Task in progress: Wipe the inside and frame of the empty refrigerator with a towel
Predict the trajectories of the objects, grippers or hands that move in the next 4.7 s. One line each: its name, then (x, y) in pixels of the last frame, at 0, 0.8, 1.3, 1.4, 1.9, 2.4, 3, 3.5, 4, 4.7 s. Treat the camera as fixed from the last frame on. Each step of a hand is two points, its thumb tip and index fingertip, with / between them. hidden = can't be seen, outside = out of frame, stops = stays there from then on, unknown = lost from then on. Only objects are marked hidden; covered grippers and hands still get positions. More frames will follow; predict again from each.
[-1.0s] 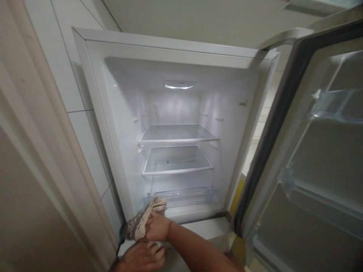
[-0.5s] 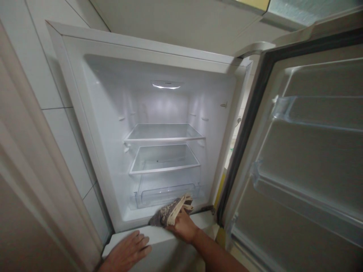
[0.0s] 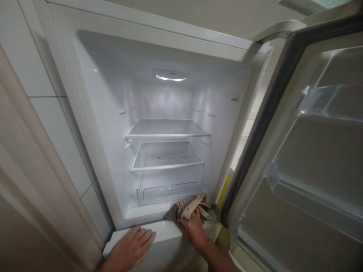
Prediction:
brown and cream patterned towel: (188, 209) (170, 209) (194, 207) (174, 208) (197, 207) (196, 240) outside outside (175, 265) (175, 238)
left hand: (151, 250)/(155, 234) (150, 249)/(153, 236) (152, 252)/(154, 235) (151, 251)/(154, 236) (146, 242)/(153, 234) (187, 242)/(180, 220) (162, 232)/(172, 233) (165, 239)/(166, 233) (165, 240)/(160, 225) (167, 241)/(155, 214)
right hand: (179, 224)/(175, 223) (160, 225)/(154, 221) (184, 217)/(176, 212) (163, 221)/(158, 218) (189, 218)/(182, 211) (202, 242)/(195, 217) outside/(194, 217) (199, 216)/(179, 223) (198, 229)/(193, 206) (194, 227)/(187, 202)

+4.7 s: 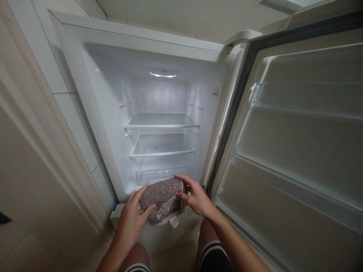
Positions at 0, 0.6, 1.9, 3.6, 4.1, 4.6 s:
brown and cream patterned towel: (163, 200) (156, 209) (106, 104) (131, 200) (171, 198) (170, 200)
left hand: (157, 202)/(149, 186) (147, 185)/(143, 183) (135, 206)/(140, 200) unknown
right hand: (178, 194)/(174, 177) (167, 195)/(165, 189) (94, 118)/(111, 97) (124, 224)/(113, 211) (169, 215)/(161, 198) (162, 218)/(159, 198)

